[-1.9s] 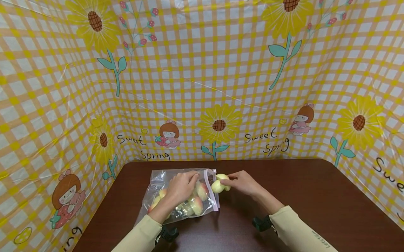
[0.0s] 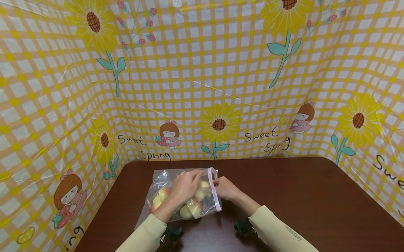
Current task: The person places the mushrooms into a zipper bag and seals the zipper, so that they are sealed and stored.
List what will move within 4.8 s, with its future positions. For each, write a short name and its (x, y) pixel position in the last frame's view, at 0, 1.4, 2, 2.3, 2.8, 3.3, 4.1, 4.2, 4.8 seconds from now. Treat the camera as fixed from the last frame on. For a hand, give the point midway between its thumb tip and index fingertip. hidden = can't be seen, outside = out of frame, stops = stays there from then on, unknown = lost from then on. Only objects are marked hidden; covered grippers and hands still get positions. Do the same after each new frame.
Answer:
left hand: (213, 172) (219, 180) (219, 187) (220, 184) (220, 171) (222, 167) (223, 169) (223, 169) (223, 173)
right hand: (216, 188) (235, 185) (233, 179) (233, 177) (233, 173) (233, 175) (231, 176) (232, 176) (228, 175)

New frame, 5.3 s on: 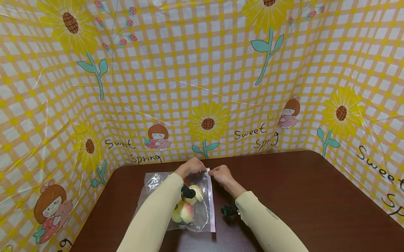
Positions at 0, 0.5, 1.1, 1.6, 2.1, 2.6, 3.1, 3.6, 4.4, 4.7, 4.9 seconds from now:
clear zipper bag with pink seal: (178, 201) (178, 201) (178, 200) (178, 196) (179, 195) (179, 194) (180, 194) (180, 193) stops
pale yellow mushroom: (196, 194) (196, 194) (196, 194) (196, 190) (196, 190) (196, 190) (195, 188) stops
left hand: (216, 170) (217, 169) (216, 169) (215, 164) (215, 163) (215, 162) (215, 160) stops
right hand: (219, 172) (219, 171) (223, 173) (218, 177) (219, 180) (219, 182) (221, 187) (221, 191) (223, 200) (224, 203) (225, 206)

